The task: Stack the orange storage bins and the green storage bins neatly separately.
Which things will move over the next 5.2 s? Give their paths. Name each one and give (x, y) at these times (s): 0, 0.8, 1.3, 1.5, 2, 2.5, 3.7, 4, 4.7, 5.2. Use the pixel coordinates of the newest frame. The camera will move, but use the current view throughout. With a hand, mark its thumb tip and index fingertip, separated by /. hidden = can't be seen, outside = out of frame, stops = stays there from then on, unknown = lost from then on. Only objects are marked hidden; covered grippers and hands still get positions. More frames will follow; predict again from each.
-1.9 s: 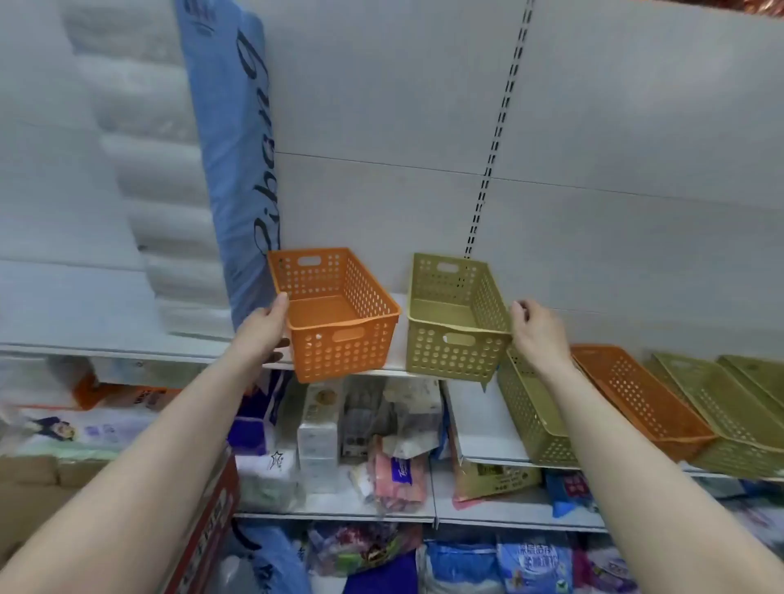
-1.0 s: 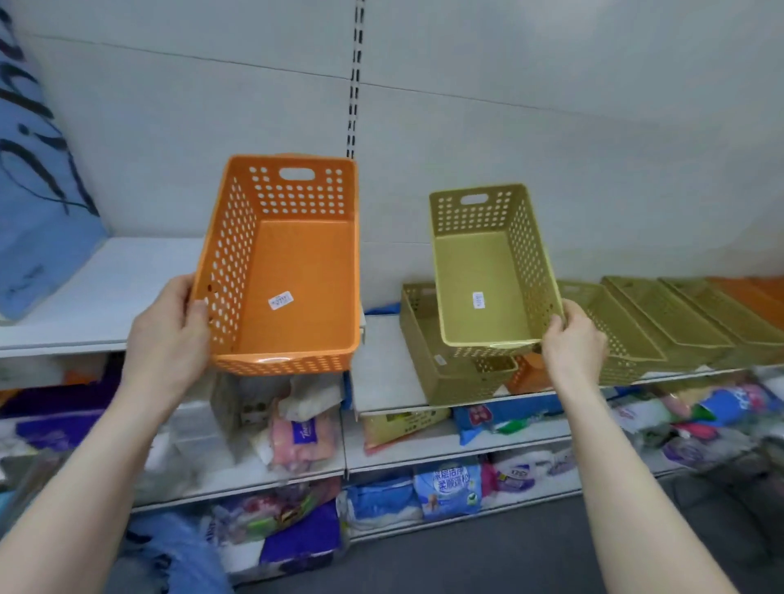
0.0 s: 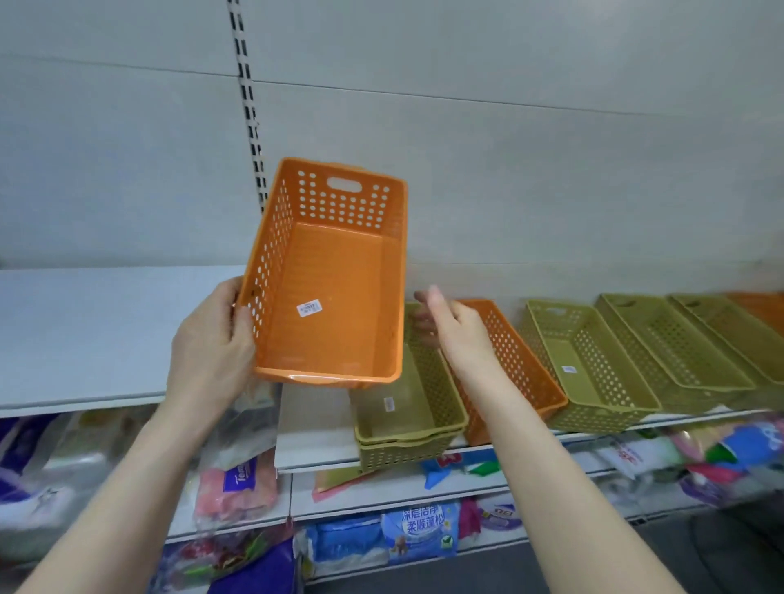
orange storage bin: (328, 274) (551, 295) (510, 334) (487, 359) (493, 361) (530, 340) (754, 280) outside outside outside
orange storage bin: (514, 365) (521, 363) (561, 399) (561, 399) (534, 416) (580, 399) outside outside outside outside
green storage bin: (588, 365) (588, 365) (588, 365) (588, 365) (583, 361) (634, 311) (668, 338) stops
green storage bin: (741, 337) (741, 337) (741, 337) (741, 337) (741, 337) (741, 337) (741, 337) (741, 337) (721, 345) (677, 349)
left hand: (243, 301)/(254, 280) (478, 388)/(478, 345) (474, 356)/(472, 365) (469, 348)/(487, 363) (466, 365)/(454, 364) (504, 349)/(491, 346) (730, 282)/(711, 263) outside outside (782, 351)/(756, 329)
right hand: (420, 286)/(408, 305) (605, 313)/(597, 302) (564, 328)/(553, 322) (543, 365)/(534, 354) (618, 360)/(618, 346) (710, 343)/(711, 326) outside outside outside outside

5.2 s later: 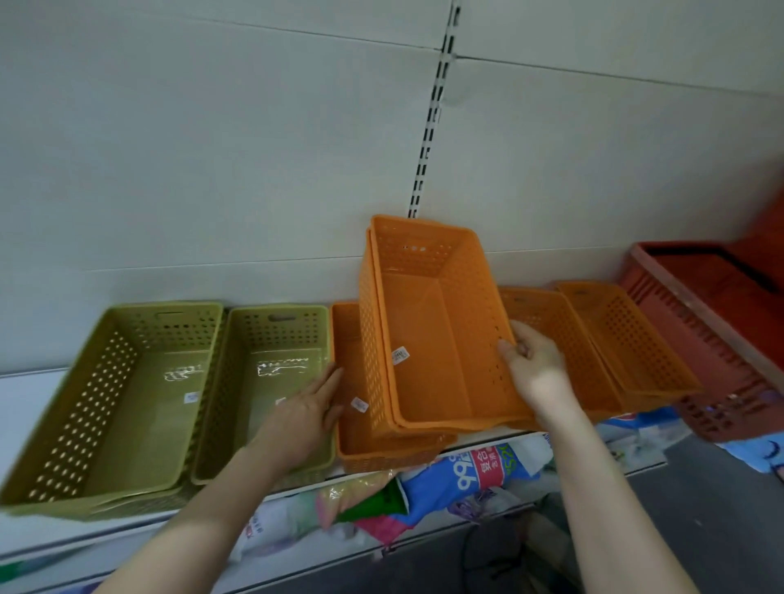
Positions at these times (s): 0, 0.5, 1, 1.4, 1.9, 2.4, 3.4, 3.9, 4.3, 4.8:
orange storage bin: (441, 323) (410, 373) (423, 367) (422, 374) (433, 373) (480, 451) hidden hidden hidden hidden
orange storage bin: (382, 398) (426, 460) (459, 446) (472, 454) (489, 460) hidden hidden hidden hidden hidden
orange storage bin: (358, 404) (358, 404) (437, 461) (445, 468) (460, 469) (487, 471) (516, 466) (516, 456) (525, 456) (544, 444)
orange storage bin: (564, 349) (564, 349) (574, 356) (543, 363) (575, 318) (483, 353) (524, 366) (517, 362) (519, 362) (557, 430)
orange storage bin: (631, 343) (631, 343) (631, 343) (631, 343) (631, 343) (631, 343) (614, 346) (553, 356) (588, 311) (492, 326)
left hand: (345, 403)/(343, 365) (345, 383)/(339, 357) (381, 383)/(367, 356) (387, 395)/(368, 367) (391, 374)/(375, 358) (386, 366)/(394, 360) (465, 356)/(457, 340) (465, 351)/(451, 334) (472, 350)/(460, 333) (475, 355)/(481, 354)
right hand: (501, 344)/(492, 325) (464, 382)/(460, 369) (545, 346)/(552, 339) (504, 358)/(496, 345) (608, 307)/(603, 295) (523, 327)/(507, 322) (620, 390)/(605, 387) (626, 353)/(625, 334) (677, 313)/(665, 306) (603, 325)/(592, 319)

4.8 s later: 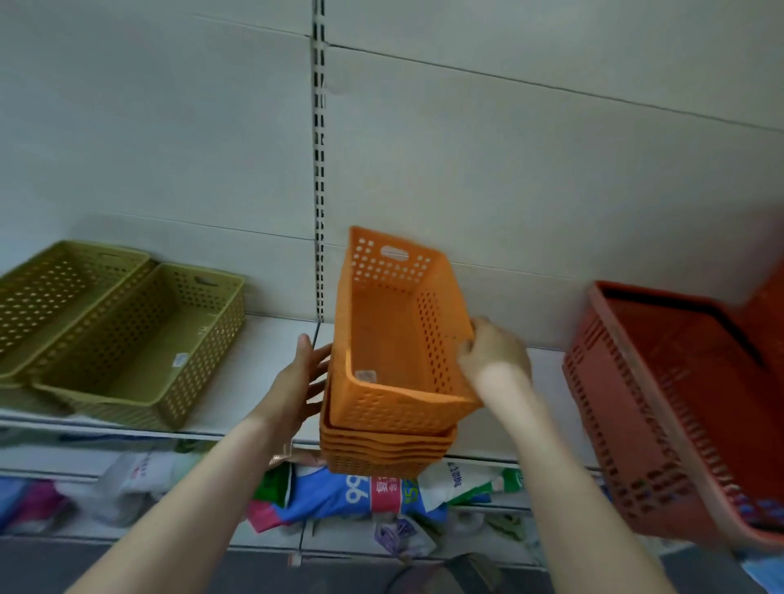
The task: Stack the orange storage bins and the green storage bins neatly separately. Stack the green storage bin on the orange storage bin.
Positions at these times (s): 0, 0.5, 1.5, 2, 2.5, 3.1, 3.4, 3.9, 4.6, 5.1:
green storage bin: (59, 306) (59, 306) (59, 306) outside outside outside outside outside hidden hidden
green storage bin: (24, 398) (24, 398) (24, 398) (71, 401) (94, 410) (82, 424) outside outside outside outside
green storage bin: (149, 343) (149, 343) (149, 343) (155, 340) (45, 221) (20, 321) outside outside outside outside
orange storage bin: (402, 333) (406, 351) (401, 334) stops
left hand: (306, 333)/(339, 343) (349, 329)/(366, 348) (148, 353)/(157, 331) outside outside outside outside outside outside outside
right hand: (468, 339)/(467, 334) (479, 355)/(475, 344) (311, 305)/(307, 280) (184, 357)/(203, 322) (113, 234)/(115, 200) (74, 323)/(103, 292) outside outside outside outside

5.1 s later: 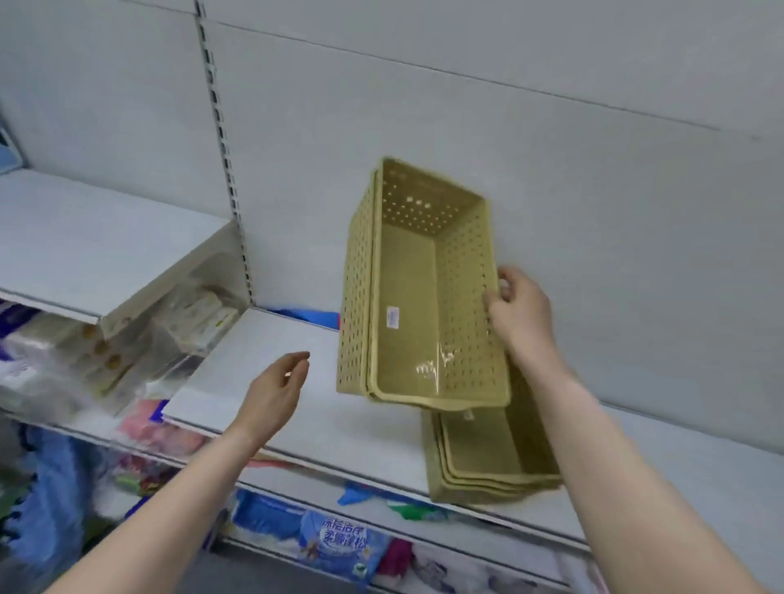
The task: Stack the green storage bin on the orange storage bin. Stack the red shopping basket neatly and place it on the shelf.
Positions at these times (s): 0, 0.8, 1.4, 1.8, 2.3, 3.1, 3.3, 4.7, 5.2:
green storage bin: (431, 288) (506, 391) (510, 394) (570, 440) outside outside outside outside outside
green storage bin: (355, 306) (505, 488) hidden hidden hidden hidden hidden hidden hidden
green storage bin: (472, 492) (520, 509) (526, 512) (563, 573) outside outside outside hidden hidden
left hand: (304, 364)/(308, 358) (466, 362)/(485, 383) (483, 370)/(478, 371) (531, 411)/(541, 418) outside outside outside outside outside
right hand: (490, 291)/(486, 270) (560, 386)/(556, 367) (568, 421)/(556, 386) (651, 499)/(630, 456) outside outside outside outside outside

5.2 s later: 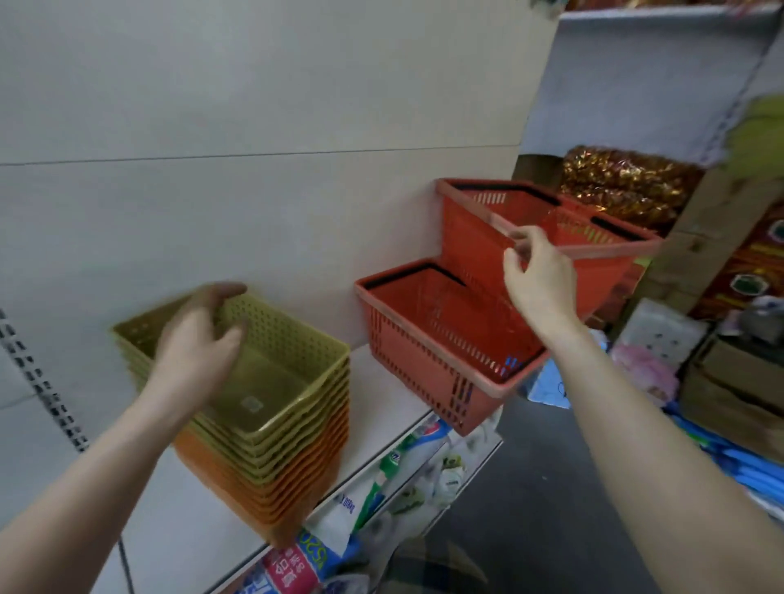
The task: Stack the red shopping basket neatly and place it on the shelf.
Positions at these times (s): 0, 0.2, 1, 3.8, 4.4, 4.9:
red shopping basket: (447, 340) (447, 340) (470, 356) (490, 379) (513, 385) (533, 395)
red shopping basket: (539, 245) (538, 253) (511, 247) (488, 321) (488, 321) hidden
red shopping basket: hidden hidden (624, 304) (596, 232) (497, 262) (485, 322)
left hand: (243, 321)/(243, 290) (396, 310)/(397, 293) (459, 373)/(457, 378) (467, 356)/(445, 363) (475, 357)/(475, 354) (477, 340)/(484, 351)
right hand: (512, 251)/(511, 235) (612, 228)/(615, 210) (604, 229)/(602, 234) (611, 186)/(600, 178) (541, 232)/(534, 233) (516, 294)/(508, 288)

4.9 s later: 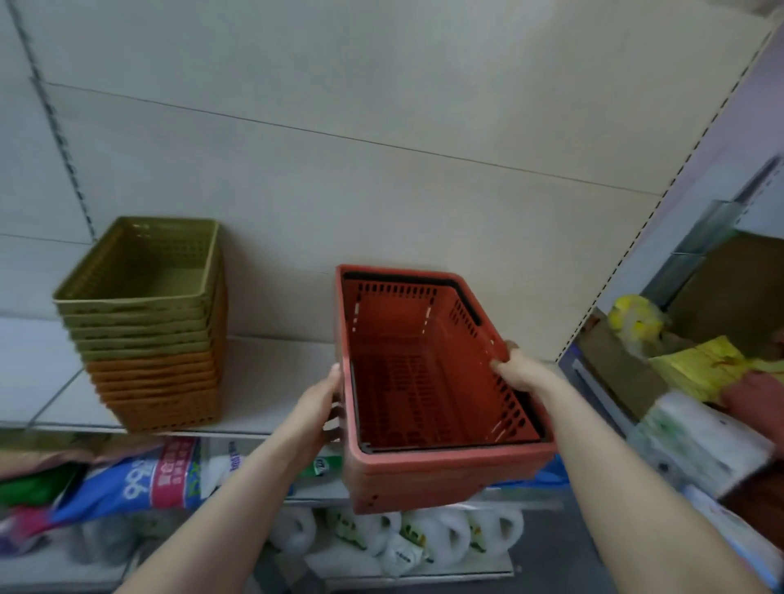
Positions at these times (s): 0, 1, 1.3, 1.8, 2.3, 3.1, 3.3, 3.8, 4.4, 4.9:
red shopping basket: (429, 492) hidden hidden hidden hidden hidden hidden outside outside outside
red shopping basket: (435, 374) (366, 518) outside outside outside outside outside outside outside outside
left hand: (341, 363)/(364, 387) (257, 495)/(262, 459) outside outside unknown
right hand: (492, 363)/(499, 355) (457, 450)/(451, 442) outside/(293, 556) outside outside outside outside outside outside outside

